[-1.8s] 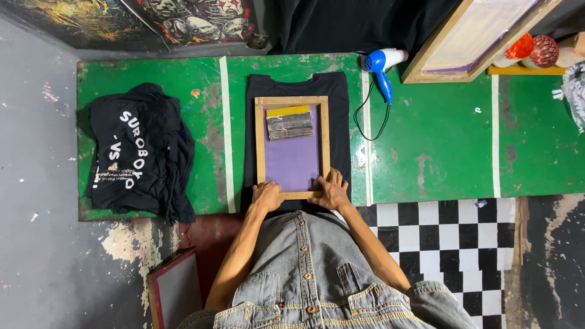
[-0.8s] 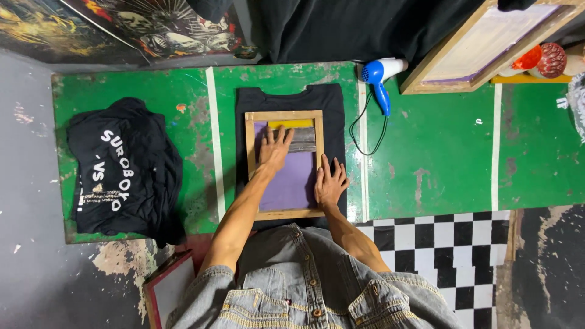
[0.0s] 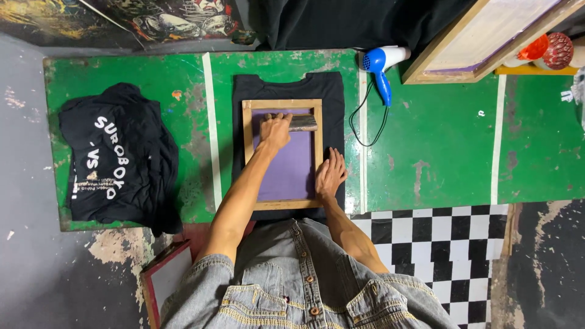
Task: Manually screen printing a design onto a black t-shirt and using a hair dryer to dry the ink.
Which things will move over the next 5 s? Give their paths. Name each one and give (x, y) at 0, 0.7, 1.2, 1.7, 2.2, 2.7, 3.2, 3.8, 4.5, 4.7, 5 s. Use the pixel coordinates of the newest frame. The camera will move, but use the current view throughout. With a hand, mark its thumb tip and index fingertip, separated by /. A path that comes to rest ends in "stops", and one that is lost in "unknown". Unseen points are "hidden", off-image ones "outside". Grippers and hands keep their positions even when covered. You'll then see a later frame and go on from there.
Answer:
squeegee with yellow blade: (291, 123) (290, 189) (288, 158) (289, 123) (288, 190) (289, 184) (287, 112) (285, 190) (288, 142) (290, 115) (290, 125)
left hand: (284, 131)/(289, 116) (286, 193)/(290, 178) (287, 164)/(286, 158) (287, 132)/(289, 117) (282, 197)/(288, 181) (284, 191)/(289, 179) (284, 121)/(289, 107) (280, 198)/(287, 182) (286, 150)/(287, 147) (288, 122)/(290, 114) (288, 134)/(289, 118)

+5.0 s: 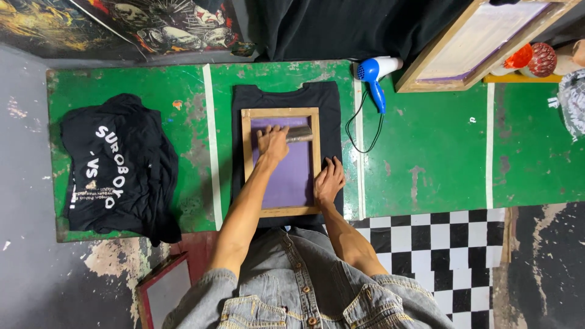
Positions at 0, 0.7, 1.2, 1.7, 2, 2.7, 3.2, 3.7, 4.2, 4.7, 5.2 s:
squeegee with yellow blade: (287, 134) (285, 193) (283, 141) (287, 137) (284, 187) (279, 141) (282, 134) (275, 139) stops
left hand: (286, 144)/(287, 128) (281, 201)/(286, 187) (279, 149)/(284, 144) (284, 146)/(287, 130) (280, 197)/(287, 178) (275, 147)/(282, 136) (273, 148)/(280, 124) (269, 173)/(269, 145) (273, 207)/(267, 195) (271, 214)/(270, 201) (271, 212)/(271, 201)
right hand: (327, 167)/(326, 157) (326, 168)/(325, 158) (326, 167)/(325, 157) (326, 166)/(325, 156) (324, 165)/(323, 155) (323, 166)/(323, 156) (323, 167)/(322, 157) (324, 167)/(323, 158) (319, 170)/(319, 161) (306, 216)/(309, 197) (305, 217)/(309, 199)

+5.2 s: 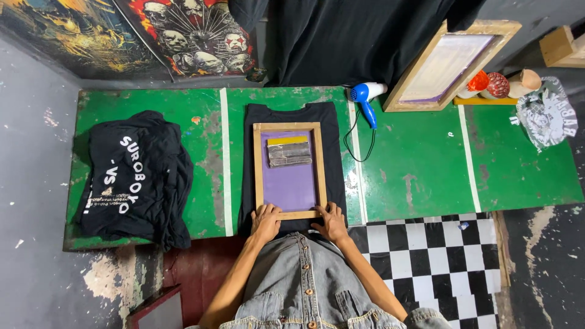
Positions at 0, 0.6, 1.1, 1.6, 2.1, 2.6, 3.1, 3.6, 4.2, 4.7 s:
wooden screen printing frame with purple mesh: (289, 170) (291, 168) (290, 167) (285, 166) (289, 163) (288, 175) (283, 178) (283, 176) (344, 177) (406, 171)
squeegee with yellow blade: (289, 152) (289, 152) (289, 152) (289, 152) (289, 152) (289, 152) (289, 152) (289, 152) (340, 150) (407, 146)
left hand: (279, 222)/(279, 212) (279, 219)/(278, 211) (275, 218)/(277, 208) (276, 217)/(274, 203) (276, 218)/(274, 205) (276, 230)/(276, 222) (271, 216)/(273, 209) (255, 171)/(245, 158) (310, 181)/(299, 182) (371, 168)/(361, 166)
right hand: (312, 226)/(316, 209) (313, 217)/(315, 207) (313, 217)/(314, 206) (309, 215)/(312, 204) (312, 207)/(319, 193) (313, 206)/(323, 200) (308, 206)/(321, 200) (305, 185)/(318, 172) (367, 180)/(370, 167) (426, 176)/(433, 170)

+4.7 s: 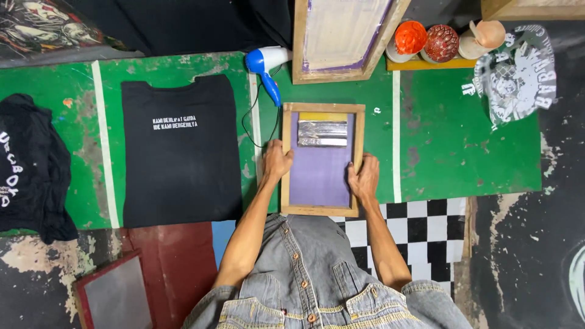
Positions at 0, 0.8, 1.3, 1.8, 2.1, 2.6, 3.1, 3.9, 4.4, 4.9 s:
blue and white hair dryer: (263, 65) (263, 65) (263, 65) (266, 68) (223, 103) (185, 172) (177, 193) (158, 153) (137, 158) (151, 141)
left hand: (291, 151)/(283, 147) (298, 148)/(288, 142) (258, 153)/(255, 146) (228, 182)/(227, 177) (230, 171)/(227, 166) (205, 175)/(214, 170) (207, 197)/(210, 193) (179, 176)/(184, 171) (168, 148)/(165, 132) (177, 161)/(169, 143)
right hand: (350, 165)/(359, 158) (352, 156)/(363, 150) (295, 114)/(303, 109) (271, 100)/(281, 90) (243, 134)/(253, 121) (219, 208)/(226, 178) (202, 217)/(202, 187) (187, 174)/(201, 171) (170, 179)/(175, 183) (176, 161)/(181, 163)

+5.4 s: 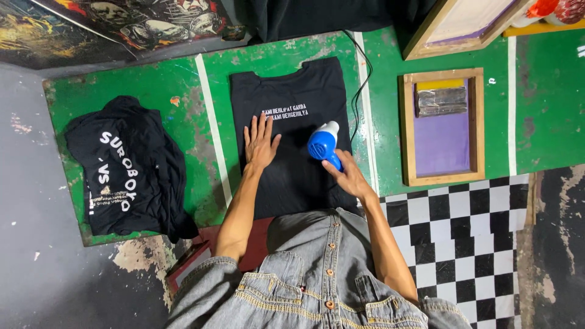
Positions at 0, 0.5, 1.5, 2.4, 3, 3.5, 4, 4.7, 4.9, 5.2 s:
blue and white hair dryer: (324, 143) (296, 154) (320, 136) (394, 131) (271, 168) (361, 135) (292, 160) (374, 135) (357, 132) (297, 144)
left hand: (280, 136)/(271, 117) (288, 143)/(284, 121) (285, 139)/(275, 117) (273, 139)/(271, 120) (295, 150)/(290, 131) (271, 130)/(265, 112) (310, 152)/(306, 129) (273, 131)/(265, 113) (284, 134)/(276, 114) (304, 144)/(306, 122)
right hand: (322, 164)/(328, 159) (299, 173)/(305, 166) (305, 149)/(315, 157) (373, 138)/(373, 149) (271, 188)/(281, 185) (344, 144)/(345, 153) (285, 175)/(292, 176) (356, 147)/(357, 154) (341, 144)/(344, 154) (285, 161)/(292, 163)

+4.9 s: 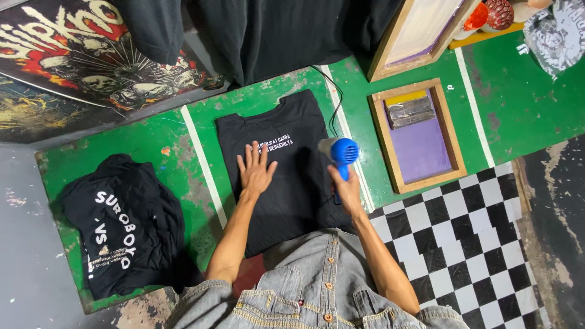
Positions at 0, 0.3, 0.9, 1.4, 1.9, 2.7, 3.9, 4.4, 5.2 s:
blue and white hair dryer: (342, 152) (288, 171) (369, 141) (283, 159) (335, 178) (297, 132) (281, 139) (326, 193) (299, 153)
left hand: (275, 163)/(265, 146) (295, 171)/(294, 149) (265, 164)/(253, 148) (283, 179)/(286, 164) (267, 158)/(258, 140) (294, 188)/(288, 168) (290, 164)/(276, 148) (265, 169)/(249, 156) (285, 167)/(271, 150)
right hand: (330, 165)/(334, 174) (280, 189)/(287, 189) (353, 151)/(354, 160) (276, 178)/(283, 184) (325, 193)/(330, 202) (285, 151)/(291, 157) (270, 157)/(276, 159) (318, 213)/(325, 217) (290, 173)/(296, 177)

